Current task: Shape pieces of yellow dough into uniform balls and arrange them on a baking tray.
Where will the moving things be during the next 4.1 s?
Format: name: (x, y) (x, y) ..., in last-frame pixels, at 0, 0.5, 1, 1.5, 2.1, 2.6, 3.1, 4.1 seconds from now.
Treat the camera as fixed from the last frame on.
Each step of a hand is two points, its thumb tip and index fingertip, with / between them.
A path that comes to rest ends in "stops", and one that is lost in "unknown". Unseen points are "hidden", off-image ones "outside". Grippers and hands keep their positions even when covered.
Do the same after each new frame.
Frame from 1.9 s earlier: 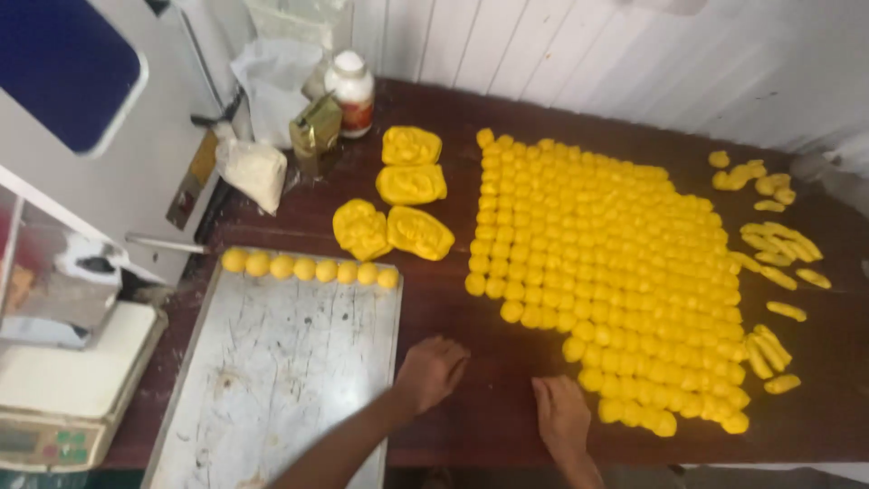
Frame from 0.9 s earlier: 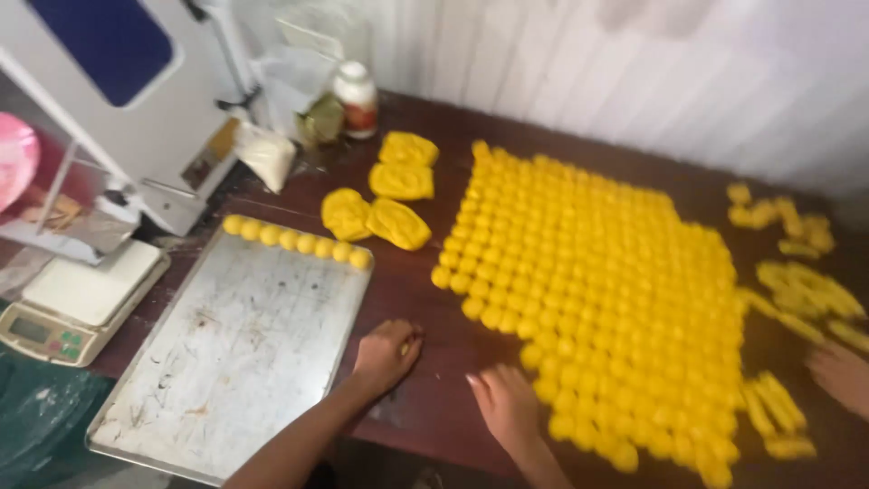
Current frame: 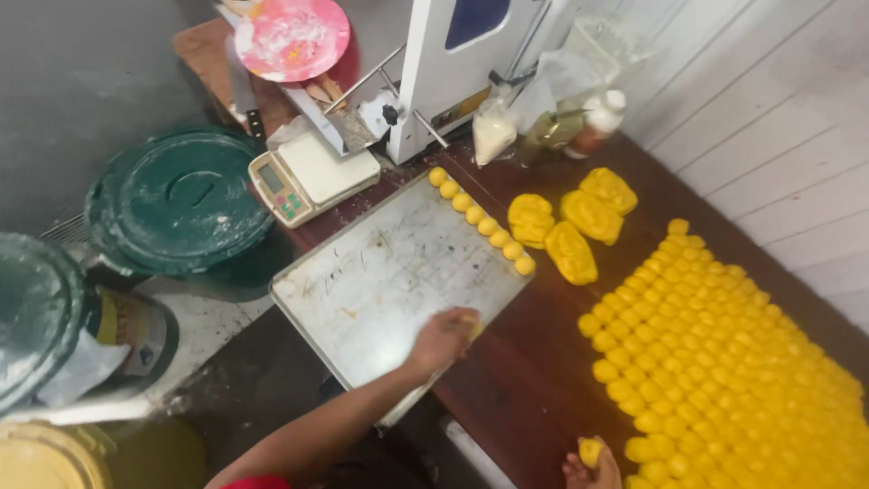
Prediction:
yellow dough ball: (474, 329) (428, 175) (433, 173) (427, 181) (419, 190) stops
yellow dough ball: (591, 451) (445, 229) (441, 199) (432, 204) stops
yellow dough ball: hidden hidden hidden hidden (661, 466) (346, 375) (424, 415) hidden
yellow dough ball: hidden hidden hidden hidden hidden outside (602, 448) hidden
left hand: (469, 323)/(477, 313) (424, 188)/(431, 166) (425, 186)/(439, 168) (461, 210)/(470, 180) (648, 466)/(670, 461) (340, 363)/(362, 358) (431, 424)/(443, 414) (554, 384)/(552, 378)
right hand: (608, 448)/(594, 436) (436, 228)/(452, 212) (434, 192)/(449, 180) (516, 352)/(536, 346) (554, 460)/(565, 463) (587, 420)/(607, 416) (598, 438)/(615, 445) (584, 415)/(587, 431)

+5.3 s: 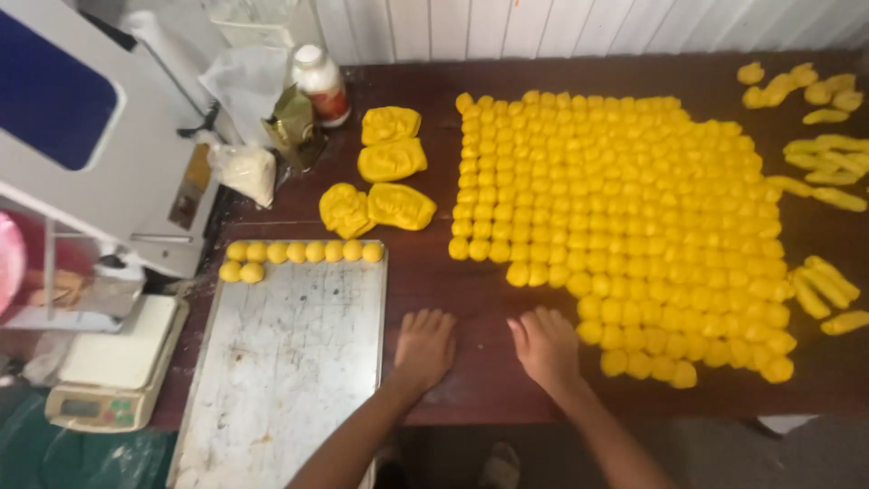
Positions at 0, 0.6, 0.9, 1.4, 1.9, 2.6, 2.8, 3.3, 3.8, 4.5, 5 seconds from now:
yellow dough ball: hidden hidden hidden hidden hidden (429, 328) (434, 341) (193, 352) (283, 260) (278, 258) (282, 270)
yellow dough ball: hidden hidden hidden hidden hidden (521, 330) (502, 324) (265, 263) (261, 269) stops
left hand: (453, 339)/(451, 326) (475, 313)/(472, 301) (450, 321)/(448, 317) (454, 317)/(450, 315) (449, 324)/(446, 321) (410, 362)/(409, 324) (422, 356)/(430, 329) (194, 365)/(182, 340) (270, 272)/(270, 250) (279, 279)/(281, 255) (512, 304)/(517, 271)
right hand: (512, 320)/(525, 328) (500, 297)/(516, 308) (509, 324)/(523, 331) (509, 318)/(519, 325) (501, 323)/(518, 328) (524, 340)/(514, 319) (495, 327)/(499, 309) (259, 271)/(259, 251) (298, 307)/(311, 278) (291, 287)/(305, 258) (484, 370)/(485, 362)

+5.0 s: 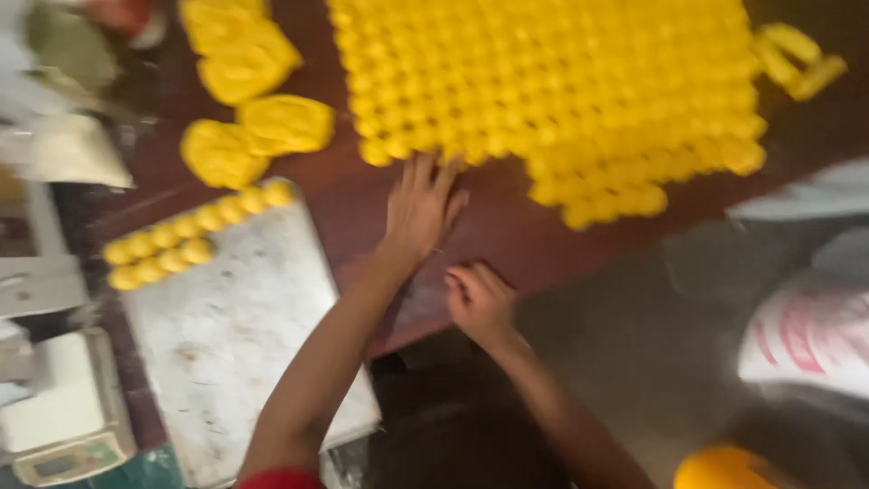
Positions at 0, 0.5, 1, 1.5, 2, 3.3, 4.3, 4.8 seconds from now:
yellow dough ball: hidden (423, 239) (456, 324) (478, 230) hidden hidden hidden hidden
yellow dough ball: hidden (423, 267) (422, 369) hidden hidden hidden hidden hidden
left hand: (463, 198)/(457, 159) (398, 229)/(425, 238) (410, 332)/(420, 328) (411, 247)/(404, 247) (414, 230)/(409, 231) (405, 238)/(403, 229) (400, 236)/(396, 229) (409, 231)/(406, 220)
right hand: (456, 279)/(453, 271) (456, 279)/(459, 267) (464, 323)/(463, 302) (469, 229)/(481, 225) (460, 223)/(473, 220) (470, 229)/(489, 232) (467, 244)/(487, 242) (467, 229)/(490, 235)

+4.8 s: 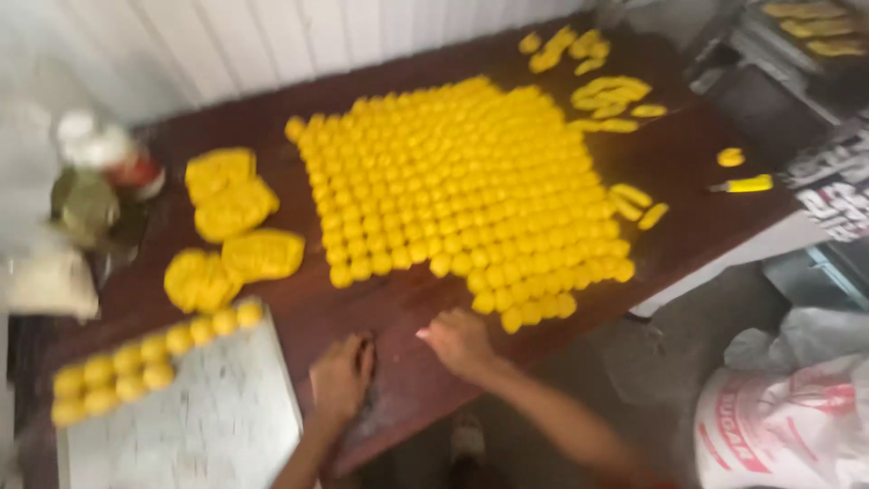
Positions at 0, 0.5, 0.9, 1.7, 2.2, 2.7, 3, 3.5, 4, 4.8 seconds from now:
yellow dough ball: hidden hidden hidden (426, 334) (226, 377) (157, 359) (162, 359) (169, 358) (168, 357) (183, 366)
yellow dough ball: hidden hidden hidden (348, 363) (222, 464) (140, 423) (202, 356) (205, 346) (199, 345) (207, 355)
left hand: (371, 340)/(368, 331) (368, 357)/(365, 349) (378, 345)/(375, 334) (351, 373)/(345, 348) (206, 475)/(206, 452) (122, 433)/(99, 411) (181, 378)/(171, 346) (160, 373)/(149, 352) (159, 371)/(149, 346) (373, 339)/(367, 320)
right hand: (420, 335)/(440, 339) (416, 341)/(430, 338) (393, 345)/(415, 346) (429, 333)/(423, 319) (227, 386)/(222, 359) (172, 385)/(169, 346) (215, 377)/(214, 347) (183, 359)/(185, 335) (182, 356)/(177, 335) (439, 363)/(442, 350)

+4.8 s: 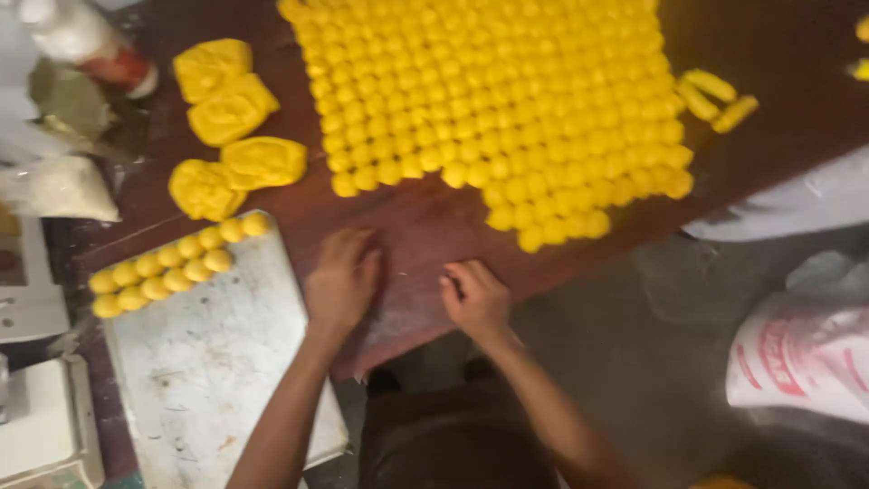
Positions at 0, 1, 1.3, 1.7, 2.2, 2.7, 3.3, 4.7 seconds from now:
yellow dough ball: hidden (326, 370) (344, 375) hidden hidden hidden hidden hidden
yellow dough ball: (501, 219) (494, 202) (489, 227) hidden hidden hidden hidden hidden
left hand: (374, 252)/(367, 232) (309, 361)/(336, 355) (353, 363)/(356, 363) (392, 271)/(388, 264) (380, 265)/(373, 262) (389, 249)/(383, 246) (387, 237)/(381, 238) (391, 242)/(388, 239)
right hand: (446, 280)/(450, 267) (477, 215)/(498, 192) (482, 232)/(492, 221) (420, 252)/(433, 253) (425, 249)/(441, 248) (413, 219)/(429, 222) (399, 248)/(419, 248) (416, 229)/(434, 232)

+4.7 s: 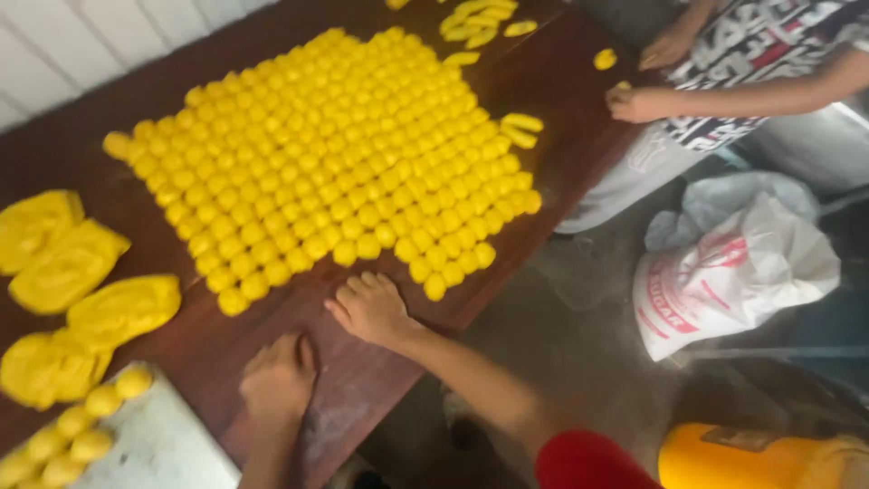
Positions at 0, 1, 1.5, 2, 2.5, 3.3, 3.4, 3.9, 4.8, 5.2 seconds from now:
yellow dough ball: hidden hidden hidden (275, 438) outside (97, 441) (140, 411) (115, 410) (139, 406) (148, 405)
yellow dough ball: hidden hidden hidden (359, 314) (153, 425) (72, 432) (72, 432) (93, 424) (114, 426) (123, 427)
left hand: (303, 333)/(300, 332) (295, 340)/(292, 333) (296, 352)/(291, 345) (254, 438)/(252, 427) outside (108, 455)/(77, 432) (140, 422)/(131, 401) (110, 425)/(98, 414) (167, 396)/(142, 360) (428, 313)/(425, 288)
right hand: (326, 312)/(344, 309) (315, 305)/(331, 298) (318, 321)/(331, 316) (355, 318)/(347, 302) (158, 432)/(145, 402) (153, 439)/(136, 406) (160, 432)/(141, 403) (128, 418)/(110, 393) (361, 353)/(359, 333) (349, 378)/(354, 362)

